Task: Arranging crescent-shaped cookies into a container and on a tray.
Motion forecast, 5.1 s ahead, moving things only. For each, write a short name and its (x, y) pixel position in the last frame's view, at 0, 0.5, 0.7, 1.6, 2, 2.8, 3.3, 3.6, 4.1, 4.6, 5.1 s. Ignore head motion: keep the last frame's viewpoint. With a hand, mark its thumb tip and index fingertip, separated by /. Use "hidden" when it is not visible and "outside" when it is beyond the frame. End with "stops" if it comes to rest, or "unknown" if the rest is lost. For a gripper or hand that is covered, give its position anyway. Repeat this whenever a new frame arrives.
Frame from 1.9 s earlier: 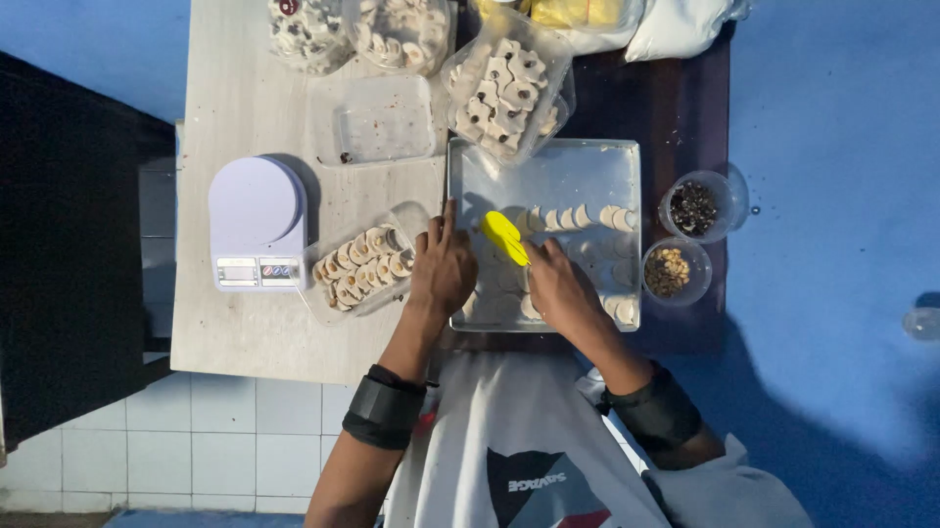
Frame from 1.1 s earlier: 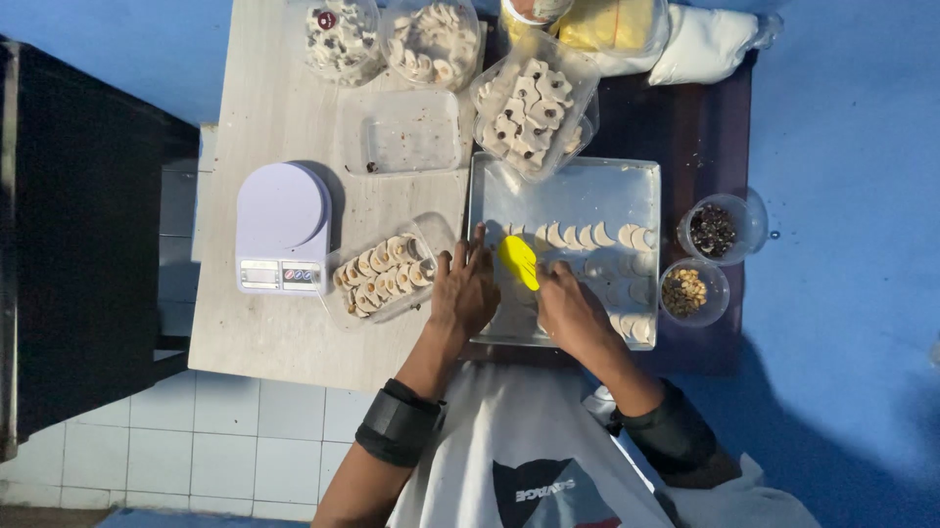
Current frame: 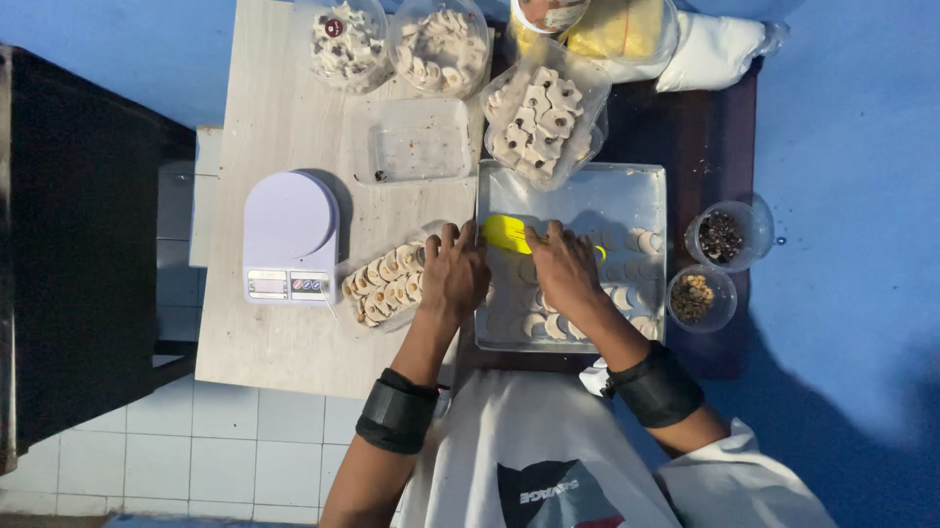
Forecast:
yellow plastic tongs: (511, 235) (513, 239) (518, 241) (569, 256) (567, 258) (566, 261) (548, 249) (542, 249) (539, 245) (534, 256) (540, 269)
left hand: (483, 270)/(479, 251) (484, 268)/(475, 222) (488, 273)/(482, 225) (524, 281)/(532, 236) (524, 281)/(527, 241) (519, 276)/(525, 226) (503, 265)/(509, 236) (506, 256)/(507, 233) stops
right hand: (546, 266)/(531, 229) (554, 269)/(531, 232) (559, 271)/(536, 235) (597, 291)/(591, 250) (597, 290)/(592, 254) (599, 301)/(591, 261) (579, 302)/(567, 262) (564, 305)/(561, 264) (563, 291)/(555, 254) (560, 295)/(550, 266) (561, 299)/(563, 269)

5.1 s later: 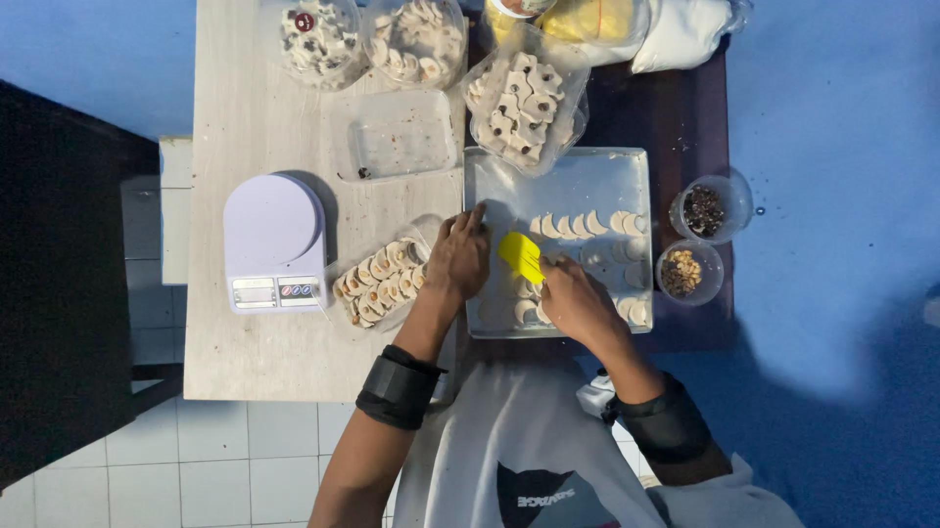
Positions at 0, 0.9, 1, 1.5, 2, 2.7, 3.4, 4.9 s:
yellow plastic tongs: (523, 258) (504, 244) (501, 241) (401, 288) (367, 328) (377, 327) (551, 247) (533, 252)
crescent cookie with nut topping: hidden (486, 229) (483, 225) (377, 274) (345, 327) hidden hidden hidden
left hand: (482, 247)/(483, 231) (471, 245)/(468, 236) (459, 254)/(466, 224) (297, 335)/(295, 295) (355, 363)/(347, 331) (356, 356)/(344, 329) (502, 316)/(501, 282) (524, 274)/(508, 223)
right hand: (546, 286)/(545, 256) (529, 271)/(523, 245) (529, 269)/(524, 242) (442, 314)/(428, 285) (405, 347)/(387, 311) (423, 342)/(404, 309) (581, 274)/(568, 246) (567, 269)/(555, 245)

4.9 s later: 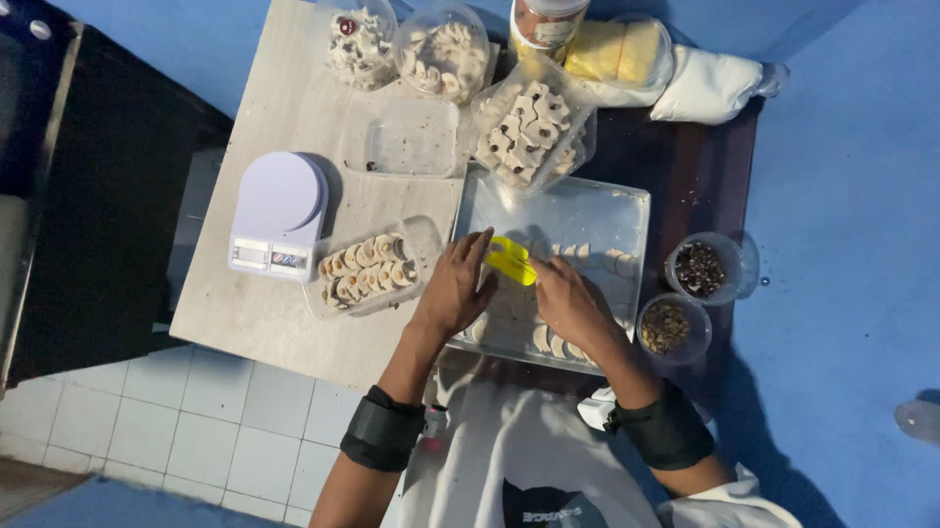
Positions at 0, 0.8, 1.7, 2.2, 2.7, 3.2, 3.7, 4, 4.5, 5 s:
yellow plastic tongs: (511, 261) (368, 263) (330, 268) (338, 273) (413, 260) (631, 301) (673, 342) (667, 339) (664, 346) (653, 328)
crescent cookie with nut topping: (496, 249) (352, 253) (320, 267) hidden hidden hidden hidden hidden hidden hidden
left hand: (495, 278)/(488, 226) (345, 294)/(331, 257) (320, 296)/(308, 263) (332, 295)/(312, 263) (374, 282)/(363, 250) (547, 319)/(556, 295) (627, 364)/(635, 319) (631, 364)/(639, 317) (640, 364)/(649, 324) (622, 343)/(642, 300)
right hand: (540, 283)/(534, 259) (396, 277)/(389, 255) (358, 283)/(350, 255) (374, 292)/(362, 267) (439, 287)/(438, 260) (649, 337)/(656, 321) (691, 374)/(694, 362) (680, 369)/(689, 357) (678, 375)/(684, 368) (667, 356)/(674, 345)

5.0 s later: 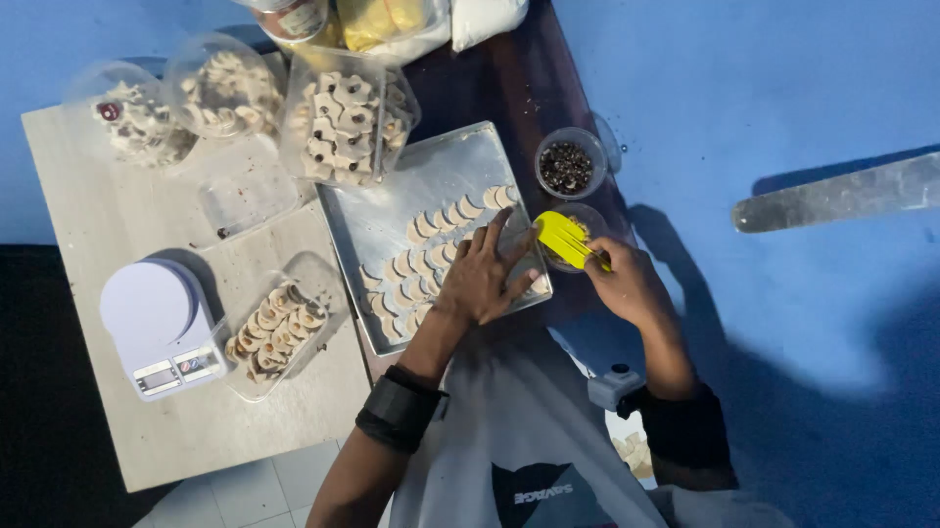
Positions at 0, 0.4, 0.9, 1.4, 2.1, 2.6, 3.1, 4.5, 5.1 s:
yellow plastic tongs: (566, 239) (463, 232) (445, 231) (454, 241) (453, 245) (454, 250) (445, 241) (438, 252) (417, 247)
left hand: (537, 272)/(535, 223) (442, 268)/(429, 221) (431, 267)/(415, 222) (430, 264)/(409, 216) (433, 267)/(413, 228) (431, 264)/(407, 228) (419, 271)/(407, 227) (415, 236)/(424, 212) (380, 245)/(390, 206)
right hand: (589, 258)/(591, 245) (485, 250)/(488, 231) (470, 258)/(467, 241) (488, 269)/(475, 247) (480, 276)/(474, 252) (474, 285)/(477, 271) (468, 277)/(467, 247) (452, 277)/(454, 271) (444, 270)/(439, 251)

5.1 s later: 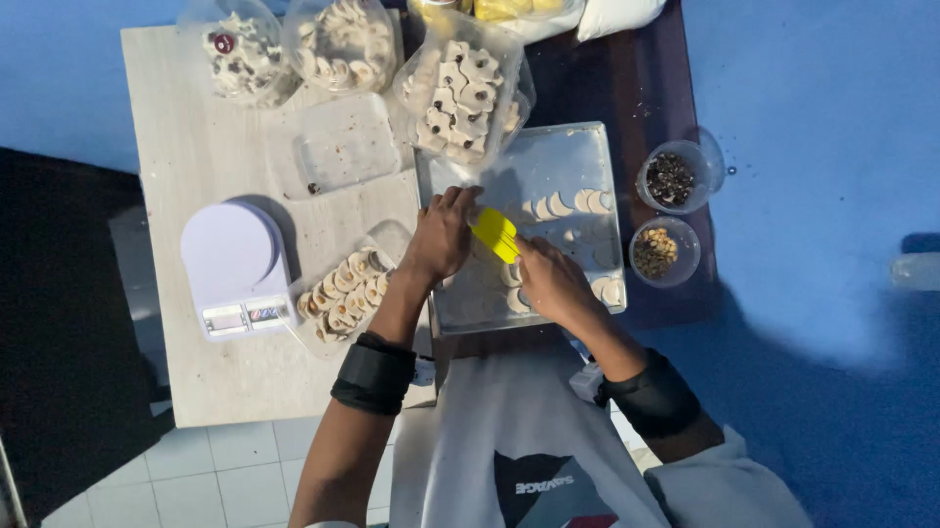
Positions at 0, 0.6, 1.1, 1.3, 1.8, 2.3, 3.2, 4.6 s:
yellow plastic tongs: (496, 235) (360, 288) (310, 317) (308, 319) (318, 315) (380, 281) (678, 268) (680, 269)
crescent cookie with nut topping: (479, 217) (332, 285) (277, 332) (277, 334) hidden hidden hidden hidden
left hand: (461, 227)/(478, 189) (286, 330)/(273, 282) (298, 379)/(273, 340) (305, 367)/(285, 336) (315, 355)/(296, 322) (332, 339)/(309, 302) (599, 286)/(606, 268) (614, 289)/(631, 247)
right hand: (521, 263)/(517, 242) (393, 298)/(377, 276) (334, 318)/(326, 295) (331, 321)/(323, 300) (347, 317)/(334, 292) (413, 291)/(410, 270) (696, 296)/(697, 281) (694, 300)/(701, 283)

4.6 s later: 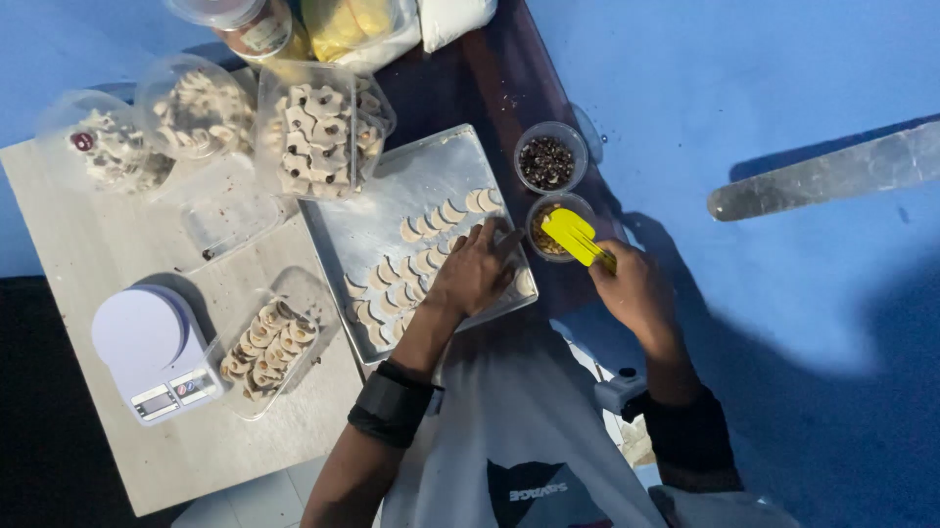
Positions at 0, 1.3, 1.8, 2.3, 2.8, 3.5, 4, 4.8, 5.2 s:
yellow plastic tongs: (574, 236) (433, 247) (452, 244) (454, 247) (452, 254) (443, 256) (435, 261) (354, 273) (251, 357)
crescent cookie with nut topping: (408, 230) (408, 230) (408, 230) (408, 230) (408, 230) (408, 230) (408, 243) (327, 265) (217, 360)
left hand: (513, 271)/(518, 227) (403, 288)/(396, 239) (418, 277)/(408, 241) (414, 276)/(406, 231) (416, 276)/(410, 234) (415, 273)/(400, 224) (403, 267)/(398, 218) (314, 311)/(302, 261) (218, 425)/(179, 402)
right hand: (592, 263)/(598, 245) (452, 261)/(455, 251) (472, 262)/(473, 246) (476, 268)/(476, 248) (476, 271)/(474, 256) (467, 273)/(466, 259) (454, 279)/(458, 270) (383, 288)/(381, 272) (282, 357)/(271, 339)

